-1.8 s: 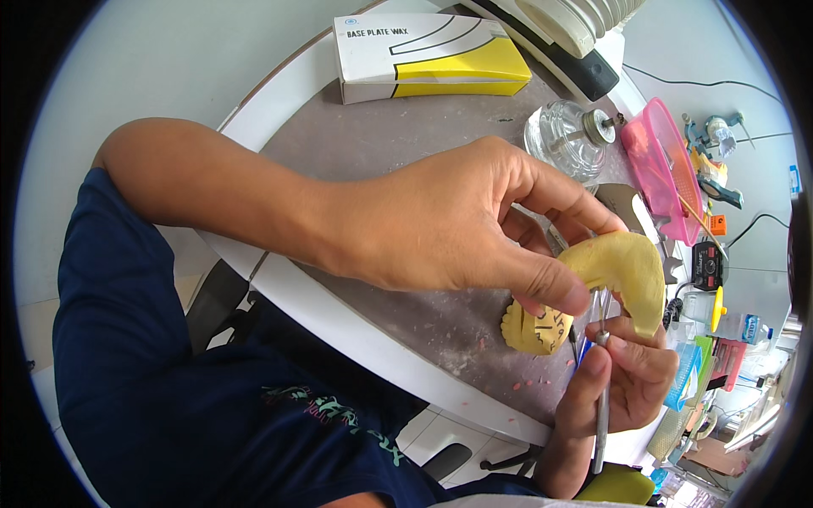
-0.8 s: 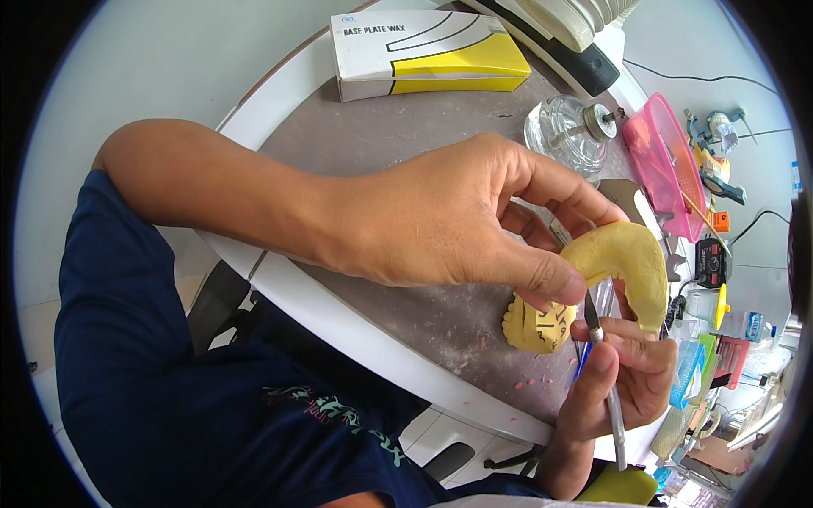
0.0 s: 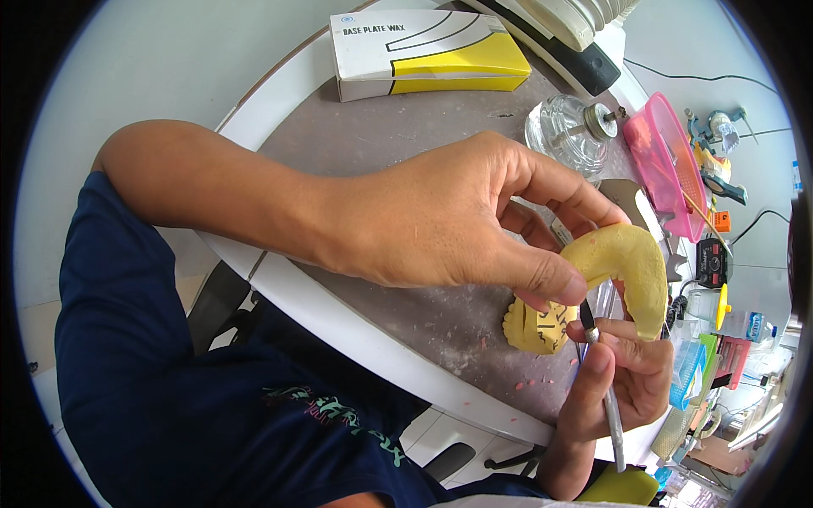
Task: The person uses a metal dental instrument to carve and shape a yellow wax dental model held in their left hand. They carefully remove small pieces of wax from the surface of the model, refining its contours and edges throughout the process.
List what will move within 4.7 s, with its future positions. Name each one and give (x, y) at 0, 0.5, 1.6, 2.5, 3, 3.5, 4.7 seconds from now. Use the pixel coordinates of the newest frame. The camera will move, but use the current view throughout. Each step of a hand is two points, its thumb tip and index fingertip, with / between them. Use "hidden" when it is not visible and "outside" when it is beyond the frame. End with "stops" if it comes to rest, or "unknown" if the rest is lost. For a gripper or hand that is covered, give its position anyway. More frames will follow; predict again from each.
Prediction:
yellow horseshoe-shaped dental model: (622, 255) (623, 252) (614, 233) (600, 240) (604, 243) (604, 241) (606, 234)
metal carving knife: (607, 384) (608, 381) (643, 383) (612, 382) (610, 378) (609, 377) (629, 382)
left hand: (571, 311)/(616, 235) (573, 311)/(619, 229) (593, 275)/(605, 222) (583, 265)/(593, 258) (593, 268)/(600, 268) (593, 267)/(602, 264) (589, 265)/(602, 238)
right hand: (593, 347)/(609, 339) (591, 347)/(616, 335) (679, 401)/(656, 325) (598, 350)/(620, 342) (597, 345)/(616, 337) (598, 342)/(614, 336) (628, 362)/(645, 338)

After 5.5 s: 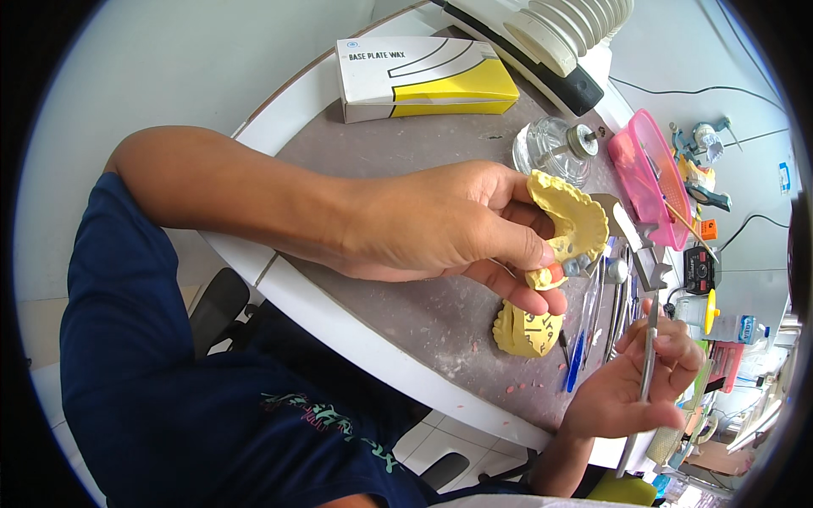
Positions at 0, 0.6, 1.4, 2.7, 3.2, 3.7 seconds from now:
yellow horseshoe-shaped dental model: (574, 229) (563, 239) (562, 246) (567, 250) (562, 252) (558, 241)
metal carving knife: (645, 381) (596, 385) (589, 373) (613, 376) (621, 355) (579, 357)
left hand: (567, 260)/(575, 246) (565, 271)/(573, 244) (568, 280)/(577, 232) (576, 277)/(575, 249) (568, 229)/(581, 230) (566, 214)/(577, 224)
right hand: (678, 428)/(664, 333) (575, 349)/(616, 342) (567, 339)/(593, 335) (616, 358)/(626, 327) (633, 323)/(616, 322) (560, 315)/(594, 313)

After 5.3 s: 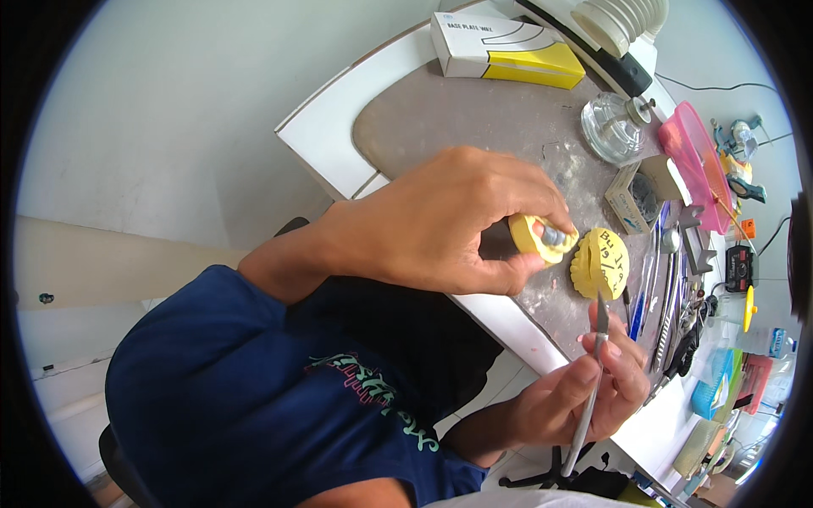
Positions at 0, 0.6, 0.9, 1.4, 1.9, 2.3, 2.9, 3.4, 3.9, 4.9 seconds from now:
metal carving knife: (594, 384) (569, 367) (565, 365) (561, 362) (558, 366) (557, 363) (554, 363) (556, 363) (562, 367) (552, 359)
left hand: (517, 256)/(556, 225) (505, 270)/(539, 242) (511, 273)/(536, 246) (513, 272)/(535, 245) (514, 274)/(533, 245) (514, 272)/(533, 241) (514, 271)/(531, 240) (513, 276)/(534, 243) (516, 272)/(535, 239) (514, 281)/(523, 239)
right hand: (584, 357)/(614, 343) (557, 315)/(582, 312) (552, 313)/(574, 311) (548, 308)/(569, 308) (543, 315)/(569, 312) (541, 314)/(568, 311) (539, 316)/(567, 313) (539, 314)/(566, 312) (555, 323)/(583, 315) (535, 298)/(563, 303)

